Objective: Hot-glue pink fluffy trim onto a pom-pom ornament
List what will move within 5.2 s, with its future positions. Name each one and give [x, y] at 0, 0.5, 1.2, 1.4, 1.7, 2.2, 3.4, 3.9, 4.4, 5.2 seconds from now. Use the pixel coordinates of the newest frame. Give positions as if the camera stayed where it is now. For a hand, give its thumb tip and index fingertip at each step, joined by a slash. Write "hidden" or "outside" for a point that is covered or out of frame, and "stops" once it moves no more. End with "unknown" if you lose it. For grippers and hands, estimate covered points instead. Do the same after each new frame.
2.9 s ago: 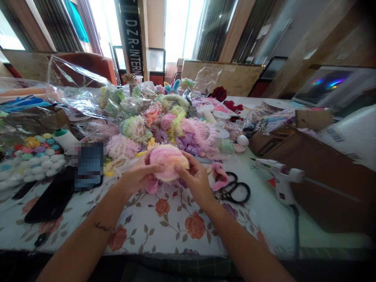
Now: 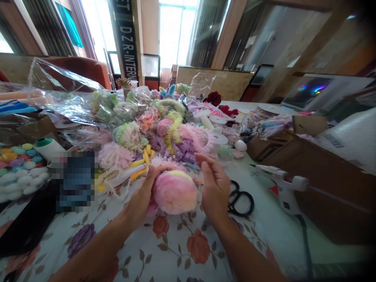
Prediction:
pink and yellow pom-pom ornament: [175, 192] [168, 185] [164, 182] [164, 180] [161, 177] stops
left hand: [153, 164]/[174, 169] [143, 156]/[168, 163] [146, 155]/[167, 161] [144, 155]/[162, 160] [146, 158]/[163, 161] [163, 173]/[161, 161] [165, 179]/[163, 158] stops
right hand: [204, 164]/[196, 157] [178, 183]/[176, 161] [150, 222]/[146, 185] [180, 179]/[182, 154] [150, 211]/[149, 176] [175, 180]/[177, 162] [172, 181]/[172, 163] [170, 181]/[171, 164] [167, 185]/[170, 166] [171, 184]/[174, 164]

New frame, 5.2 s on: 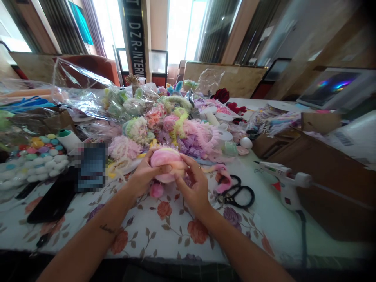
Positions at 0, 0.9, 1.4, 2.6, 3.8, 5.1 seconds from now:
left hand: [172, 168]/[166, 150] [174, 172]/[166, 153] [175, 173]/[168, 152] [175, 175]/[168, 156] [170, 168]/[167, 149] [163, 157]/[165, 155]
right hand: [176, 173]/[179, 155] [182, 169]/[181, 157] [181, 168]/[180, 157] [183, 168]/[180, 158] [183, 166]/[183, 154] [165, 180]/[161, 167]

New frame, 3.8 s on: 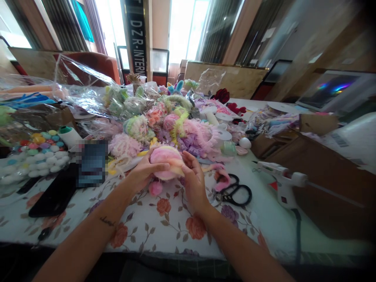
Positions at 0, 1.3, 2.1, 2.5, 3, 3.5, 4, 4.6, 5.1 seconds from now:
pink and yellow pom-pom ornament: [166, 163] [169, 158] [168, 159] [168, 156] [165, 156] [165, 156] [164, 156] [163, 156] [152, 149]
pink fluffy trim strand: [220, 171] [220, 171] [220, 171] [220, 171] [220, 171] [220, 171] [220, 171] [220, 171] [196, 165]
left hand: [170, 165]/[168, 147] [163, 155]/[165, 152] unknown
right hand: [183, 164]/[183, 152] [166, 177]/[161, 164] [171, 177]/[166, 159] [170, 175]/[166, 156] [171, 176]/[168, 162] [170, 176]/[166, 155] [165, 176]/[165, 154] [164, 176]/[164, 157] [205, 168]/[199, 165]

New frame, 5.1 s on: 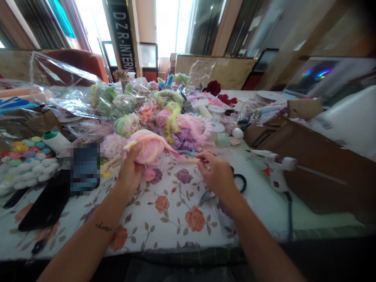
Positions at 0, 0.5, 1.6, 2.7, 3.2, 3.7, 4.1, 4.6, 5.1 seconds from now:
pink and yellow pom-pom ornament: [145, 147] [138, 144] [134, 145] [153, 149] stops
pink fluffy trim strand: [191, 160] [190, 161] [198, 153] [194, 163] stops
black-handled scissors: [234, 183] [225, 185] [260, 153] [167, 196] stops
left hand: [144, 143]/[140, 140] [131, 138]/[129, 137] [133, 140]/[126, 142] [150, 148]/[150, 146] [153, 147]/[151, 149] [153, 151]/[148, 146] [154, 150]/[143, 141] stops
right hand: [200, 161]/[194, 159] [237, 183]/[222, 179] [249, 154]/[256, 156] [177, 195]/[164, 219] [172, 195]/[161, 219] [174, 194]/[161, 217] [174, 194]/[158, 217] [168, 199]/[161, 226] [169, 199]/[162, 228]

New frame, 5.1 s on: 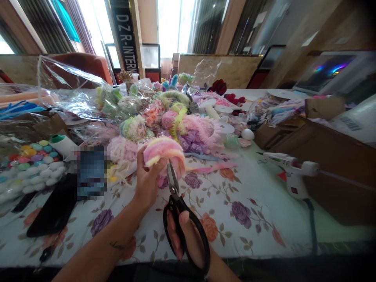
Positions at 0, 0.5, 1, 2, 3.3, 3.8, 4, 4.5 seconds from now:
pink and yellow pom-pom ornament: [164, 155] [166, 157] [167, 158] [160, 156] [165, 159] [176, 164] [176, 165] [172, 162]
pink fluffy trim strand: [207, 169] [207, 169] [207, 169] [207, 169] [191, 170] [224, 165] stops
black-handled scissors: [178, 206] [178, 206] [178, 206] [190, 213] [220, 199] stops
left hand: [165, 157]/[151, 145] [166, 157]/[154, 145] [168, 158]/[157, 146] [157, 150]/[153, 149] [160, 153]/[160, 147] [172, 159]/[173, 154] [173, 161]/[170, 152] [167, 157]/[167, 149]
right hand: [182, 209]/[173, 239] [179, 212]/[173, 240] [178, 211]/[173, 240] [177, 225]/[193, 228] [190, 170]/[194, 173] [187, 173]/[186, 165] [185, 173]/[181, 164] [185, 192]/[179, 194]

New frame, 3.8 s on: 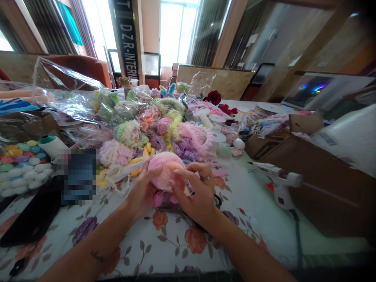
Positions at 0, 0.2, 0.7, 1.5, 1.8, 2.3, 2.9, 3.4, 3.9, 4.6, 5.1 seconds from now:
left hand: [163, 165]/[164, 160] [163, 167]/[161, 158] [158, 163]/[159, 155] [164, 168]/[165, 160] [175, 180]/[161, 154] [170, 172]/[162, 157] [168, 172]/[160, 159] [164, 171]/[153, 156] unknown
right hand: [176, 179]/[175, 172] [175, 180]/[170, 170] [173, 199]/[166, 202] [174, 174]/[177, 162] [174, 172]/[175, 162] [174, 172]/[172, 161] [173, 170]/[171, 163] [172, 174]/[170, 161] [175, 174]/[171, 162] stops

